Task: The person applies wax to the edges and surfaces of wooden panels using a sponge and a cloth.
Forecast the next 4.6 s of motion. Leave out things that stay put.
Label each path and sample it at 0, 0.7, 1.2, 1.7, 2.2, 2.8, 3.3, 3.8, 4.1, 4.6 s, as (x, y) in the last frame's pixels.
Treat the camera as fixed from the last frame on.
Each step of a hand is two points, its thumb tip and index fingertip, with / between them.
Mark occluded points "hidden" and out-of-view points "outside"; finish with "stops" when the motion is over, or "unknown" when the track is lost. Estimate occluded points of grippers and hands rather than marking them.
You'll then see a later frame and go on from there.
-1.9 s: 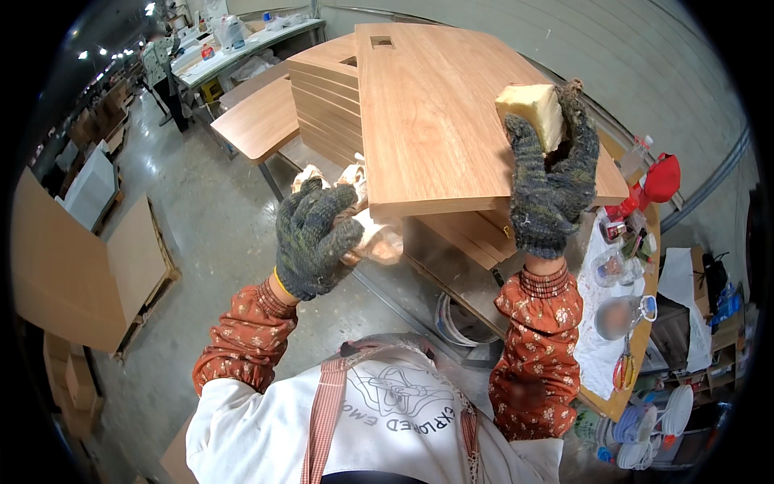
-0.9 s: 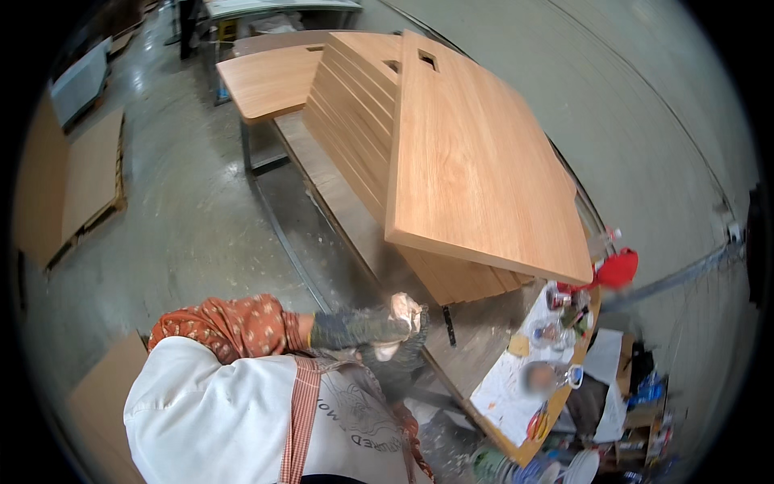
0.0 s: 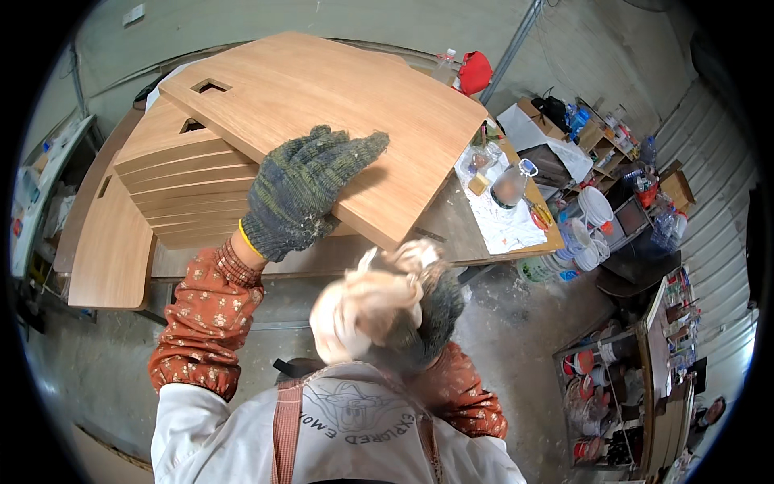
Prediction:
wooden desktop panel: (333, 109) (347, 116) (360, 117) (358, 117) (352, 119) (358, 122) (341, 131) (358, 134) (367, 126) (334, 123)
stained cream cloth: (369, 305) (376, 289) (405, 292) (408, 298) (397, 298) (457, 220) (458, 212) stops
yellow sponge: (478, 185) (478, 185) (478, 185) (478, 185) (478, 185) (478, 185) (473, 186) (492, 189) (485, 223) (480, 256)
left hand: (337, 201)/(381, 143) (347, 225)/(371, 159) (389, 230)/(397, 184) (384, 233)/(383, 182) (386, 242)/(394, 211) (365, 245)/(331, 186) (285, 269)/(223, 207) (321, 248)/(259, 183) (340, 241)/(308, 169) (396, 251)/(379, 191)
right hand: (374, 299)/(376, 266) (381, 298)/(392, 281) (394, 303)/(419, 282) (392, 312)/(425, 285) (380, 315)/(413, 286) (445, 235)/(471, 209) (468, 189)/(480, 173) (496, 197)/(496, 184) (469, 240)/(474, 221) (485, 268)/(509, 224)

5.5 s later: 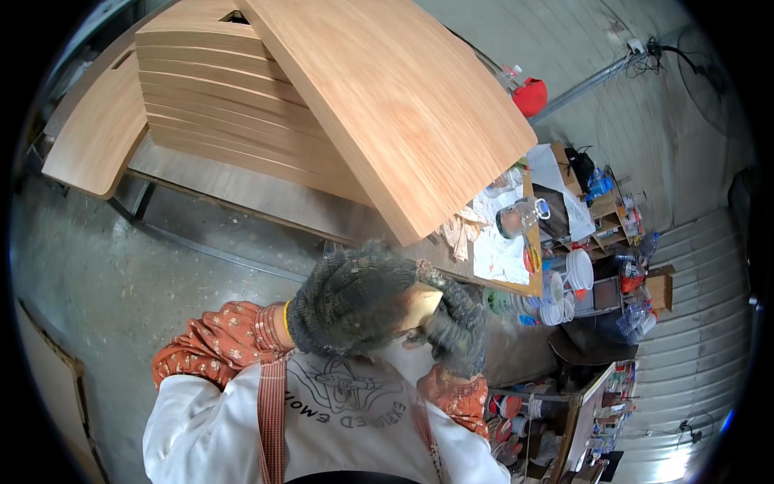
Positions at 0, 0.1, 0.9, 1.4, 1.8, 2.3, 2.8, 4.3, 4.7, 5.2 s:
wooden desktop panel: (393, 97) (393, 97) (394, 79) (404, 78) (410, 82) (417, 85) (405, 75) (400, 73) (406, 76) (411, 82)
yellow sponge: (415, 307) (413, 307) (441, 278) (432, 285) (433, 287) (405, 294) (458, 266) (460, 268) (451, 274) (439, 290)
left hand: (389, 331)/(413, 287) (386, 332)/(402, 278) (383, 178)/(366, 95) (368, 170)/(370, 98) (364, 164)/(367, 97) (362, 159)/(367, 94) (361, 158)/(364, 100) (371, 160)/(381, 117) (367, 164)/(380, 128) (359, 165)/(372, 111)
right hand: (436, 313)/(429, 277) (417, 332)/(419, 279) (403, 286)/(480, 256) (388, 301)/(454, 260) (382, 305)/(426, 260) (368, 308)/(391, 269) (424, 279)/(492, 240) (417, 280)/(490, 253) (424, 286)/(465, 257) (389, 313)/(457, 272)

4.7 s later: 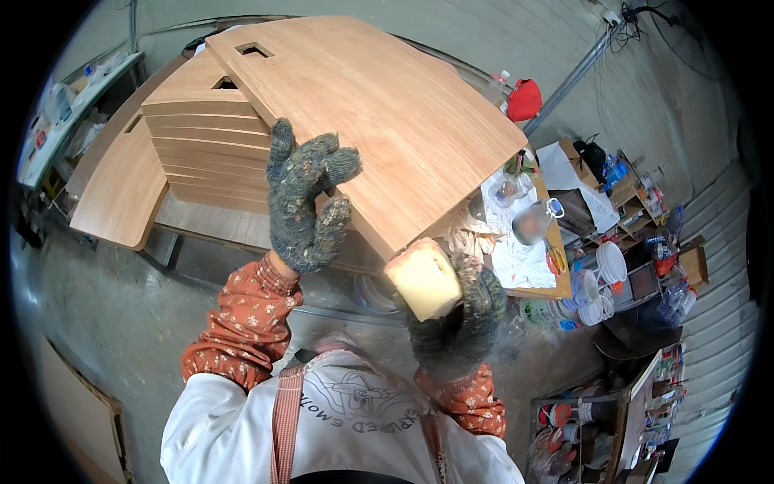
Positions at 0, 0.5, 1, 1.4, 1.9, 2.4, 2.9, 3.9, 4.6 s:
yellow sponge: (423, 280) (408, 295) (398, 290) (423, 283) (413, 276) (425, 271) (430, 270) (431, 264) (455, 276)
left hand: (346, 197)/(353, 164) (340, 198)/(339, 152) (335, 198)/(328, 150) (339, 206)/(324, 151) (335, 212)/(322, 157) (338, 210)/(326, 156) (347, 233)/(338, 166) (358, 250)/(376, 223) (330, 262)/(337, 208)
right hand: (413, 295)/(441, 264) (386, 323)/(434, 278) (390, 323)/(429, 277) (411, 310)/(448, 268) (402, 301)/(444, 258) (404, 299)/(461, 244) (403, 299)/(450, 255) (412, 288)/(462, 232) (422, 296)/(487, 255)

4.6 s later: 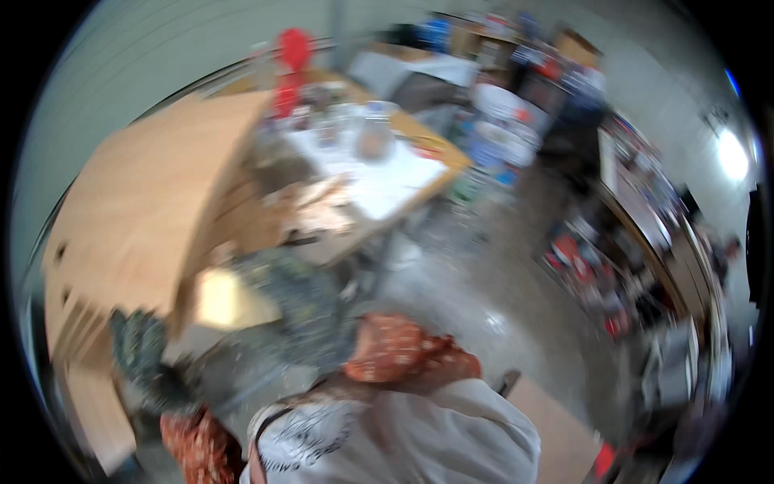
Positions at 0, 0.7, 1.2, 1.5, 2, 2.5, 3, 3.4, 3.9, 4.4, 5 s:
wooden desktop panel: (145, 200) (159, 187) (150, 225) (150, 225) (150, 225) (150, 225) (134, 214) (132, 223) (131, 232) (140, 235) (160, 177)
stained cream cloth: (312, 206) (312, 206) (312, 206) (312, 206) (292, 210) (261, 301) (248, 439) (235, 426) (165, 343) (255, 272) (168, 324)
yellow sponge: (230, 300) (287, 282) (349, 182) (344, 153) stops
left hand: (178, 355)/(146, 319) (192, 353)/(156, 327) (261, 356)/(214, 356) (311, 307)/(284, 303) (315, 266)/(269, 253) (286, 290)/(257, 285) (185, 337)/(141, 326) (199, 313)/(165, 276) (184, 360)/(155, 370) (248, 288)/(241, 264) (242, 302)/(218, 279)
right hand: (240, 330)/(240, 256) (271, 317)/(293, 249) (337, 183)/(345, 152) (310, 207)/(298, 174) (301, 219)/(287, 206) (292, 244)/(265, 230) (212, 216)/(178, 196) (210, 212)/(176, 193) (207, 203)/(179, 189) (299, 292)/(242, 263) (229, 258)/(191, 251)

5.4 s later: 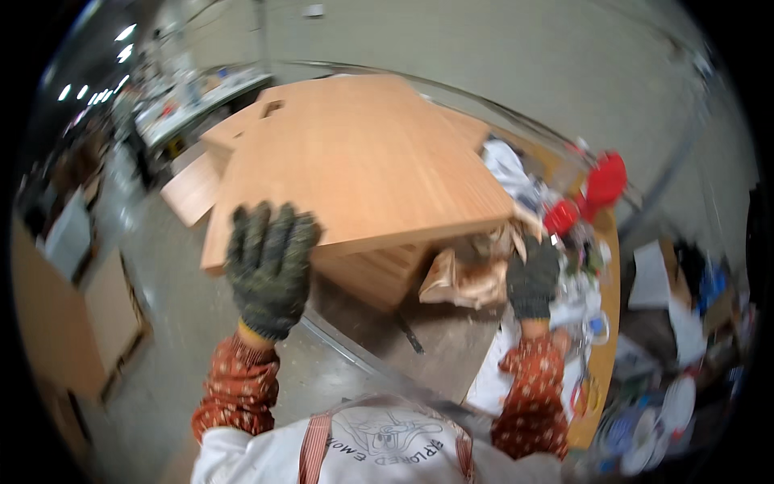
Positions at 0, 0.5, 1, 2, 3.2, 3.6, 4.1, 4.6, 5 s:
wooden desktop panel: (351, 163) (300, 158) (356, 132) (366, 164) (349, 160) (356, 161) (389, 176) (394, 154) (439, 127)
stained cream cloth: (472, 272) (489, 289) stops
yellow sponge: (543, 307) (543, 307) (543, 307) hidden hidden hidden (583, 243) (328, 272) (310, 231)
left hand: (298, 246)/(307, 218) (329, 238)/(324, 208) (359, 240)/(345, 204) (274, 214)/(290, 185) (286, 242)/(291, 226) (345, 259)/(327, 238) (367, 258)/(362, 228) (388, 260)/(399, 232) (375, 261)/(382, 235)
right hand: (516, 255)/(528, 228) (505, 211)/(521, 194) (571, 185)/(579, 187) (507, 286)/(501, 262) (544, 297)/(543, 279) (546, 300)/(554, 280) (584, 259)/(595, 228) (383, 250)/(349, 184) (352, 223)/(313, 172)

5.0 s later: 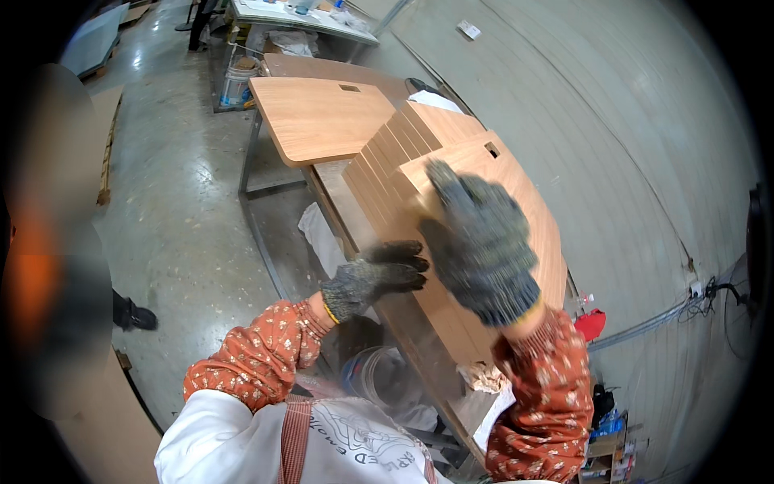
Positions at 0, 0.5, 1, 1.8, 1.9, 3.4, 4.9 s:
wooden desktop panel: (514, 200) (495, 244) (495, 231) (488, 188) (486, 197) (458, 170) (484, 197)
yellow sponge: (429, 206) (566, 391) (549, 376) (560, 295) (557, 290) (559, 284) (511, 364)
left hand: (402, 265)/(416, 248) (408, 276)/(423, 259) (401, 272)/(416, 254) (442, 297)/(448, 249) (419, 296)/(418, 254) (363, 154)/(365, 125) (403, 173)/(417, 178)
right hand: (432, 223)/(440, 164) (551, 401)/(590, 380) (536, 388)/(565, 370) (526, 310)/(554, 270) (523, 302)/(549, 260) (547, 293)/(572, 280) (502, 363)/(525, 354)

